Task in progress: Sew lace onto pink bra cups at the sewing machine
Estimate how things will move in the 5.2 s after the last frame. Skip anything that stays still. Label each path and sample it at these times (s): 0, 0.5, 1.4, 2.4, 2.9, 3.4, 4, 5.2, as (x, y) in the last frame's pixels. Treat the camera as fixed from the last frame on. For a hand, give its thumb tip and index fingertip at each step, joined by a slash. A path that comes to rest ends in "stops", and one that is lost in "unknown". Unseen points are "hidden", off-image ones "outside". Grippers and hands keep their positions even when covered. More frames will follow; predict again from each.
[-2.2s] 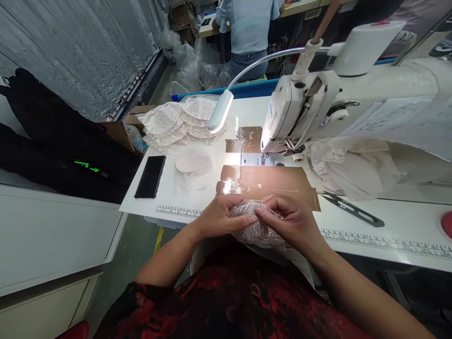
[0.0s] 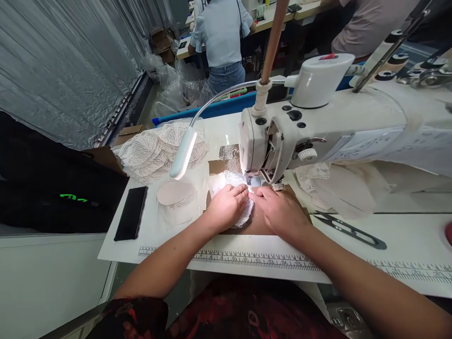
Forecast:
lace-covered pink bra cup: (230, 198) (230, 190) (233, 231) (235, 227) (241, 222) (232, 209) (230, 209) (227, 207)
left hand: (248, 199)/(250, 193) (245, 193)/(249, 185) (237, 215)/(245, 203) (228, 197)/(232, 192) (245, 207)/(247, 191) (236, 197)/(247, 186) (239, 208)/(236, 212) (239, 216)/(253, 210)
right hand: (265, 202)/(251, 197) (265, 200)/(250, 193) (260, 212)/(247, 210) (258, 210)/(253, 211) (268, 203)/(254, 197) (262, 200)/(251, 196) (266, 208)/(255, 207) (266, 215)/(254, 211)

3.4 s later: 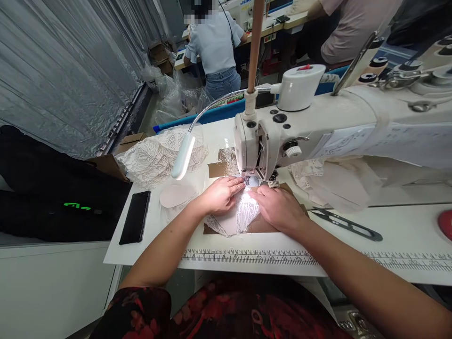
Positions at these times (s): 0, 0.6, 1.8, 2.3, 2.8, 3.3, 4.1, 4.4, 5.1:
lace-covered pink bra cup: (232, 209) (230, 209) (227, 208) (228, 206) (226, 199) (225, 193) (223, 185) (227, 200) (230, 208)
left hand: (236, 198)/(246, 186) (238, 208)/(237, 212) (240, 215)/(252, 209) (238, 214)/(249, 202) (235, 201)/(247, 192) (238, 198)/(248, 193) (234, 190)/(243, 182) (239, 200)/(236, 198) (241, 204)/(243, 198)
right hand: (261, 199)/(251, 196) (265, 206)/(254, 206) (265, 213)/(254, 210) (264, 213)/(256, 212) (259, 202)/(253, 201) (259, 199)/(250, 195) (259, 196)/(247, 191) (260, 197)/(249, 194) (262, 199)/(249, 195)

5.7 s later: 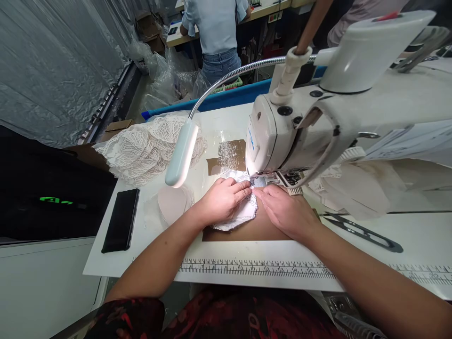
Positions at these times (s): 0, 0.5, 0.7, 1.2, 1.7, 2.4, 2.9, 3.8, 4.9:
lace-covered pink bra cup: (232, 202) (230, 192) (229, 189) (229, 188) (229, 187) (229, 187) (228, 188) (228, 185) (223, 181)
left hand: (243, 199)/(251, 190) (246, 200)/(252, 190) (246, 199)/(250, 186) (246, 204)/(250, 192) (245, 206)/(252, 196) (246, 208)/(252, 197) (246, 213)/(251, 203) (247, 207)/(251, 196) (242, 194)/(246, 185)
right hand: (268, 198)/(255, 194) (270, 201)/(255, 194) (269, 200)/(254, 192) (267, 196)/(255, 189) (264, 202)/(253, 198) (267, 198)/(254, 191) (266, 206)/(251, 202) (267, 198)/(253, 188) (268, 200)/(252, 192)

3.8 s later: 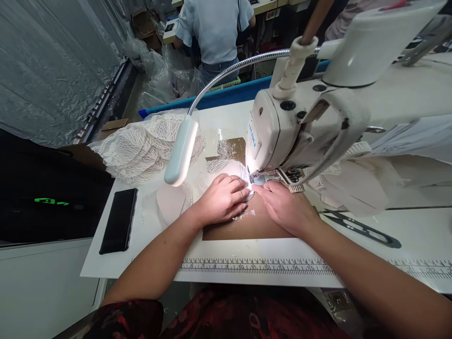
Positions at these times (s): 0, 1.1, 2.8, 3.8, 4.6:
lace-covered pink bra cup: (227, 184) (223, 179) (238, 234) (245, 240) (237, 230)
left hand: (247, 205)/(251, 194) (242, 193)/(246, 183) (228, 227)/(225, 220) (231, 231)/(224, 225) (249, 221)/(247, 208)
right hand: (267, 196)/(253, 187) (268, 198)/(252, 190) (271, 201)/(260, 200) (270, 212)/(261, 212) (260, 219)/(258, 216)

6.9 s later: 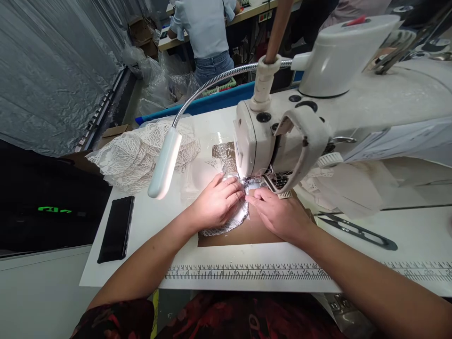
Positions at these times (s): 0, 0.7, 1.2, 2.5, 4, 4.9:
lace-covered pink bra cup: (225, 205) (224, 203) (226, 198) (223, 192) (223, 186) (223, 186)
left hand: (239, 204)/(246, 195) (237, 203)/(248, 193) (236, 202)/(248, 193) (238, 206)/(246, 195) (238, 203)/(234, 205) (241, 211)/(245, 205)
right hand: (261, 204)/(248, 200) (260, 199)/(246, 193) (262, 201)/(247, 194) (261, 201)/(247, 195) (259, 212)/(247, 208) (253, 218)/(245, 214)

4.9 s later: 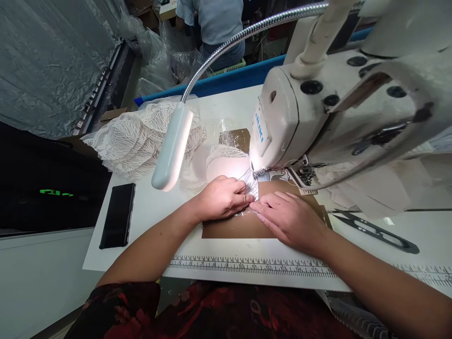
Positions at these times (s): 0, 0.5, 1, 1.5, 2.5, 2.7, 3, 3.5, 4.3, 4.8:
lace-covered pink bra cup: (230, 177) (229, 175) (230, 175) (228, 171) (229, 196) (230, 196) (229, 197) (228, 196) (224, 183) (220, 172)
left hand: (250, 205)/(254, 198) (251, 203)/(257, 192) (249, 197)/(255, 186) (247, 189)/(253, 180) (253, 201)/(255, 186) (256, 201)/(256, 186) (255, 201)/(255, 185) (255, 201)/(256, 190) (243, 192)/(253, 182) (239, 180)/(245, 171)
right hand: (262, 213)/(253, 208) (269, 207)/(258, 203) (270, 205)/(258, 202) (272, 196)/(256, 185) (270, 202)/(258, 197) (267, 209)/(259, 206) (265, 213)/(261, 211) (267, 211)/(259, 207) (266, 202)/(256, 194) (262, 197)/(253, 187)

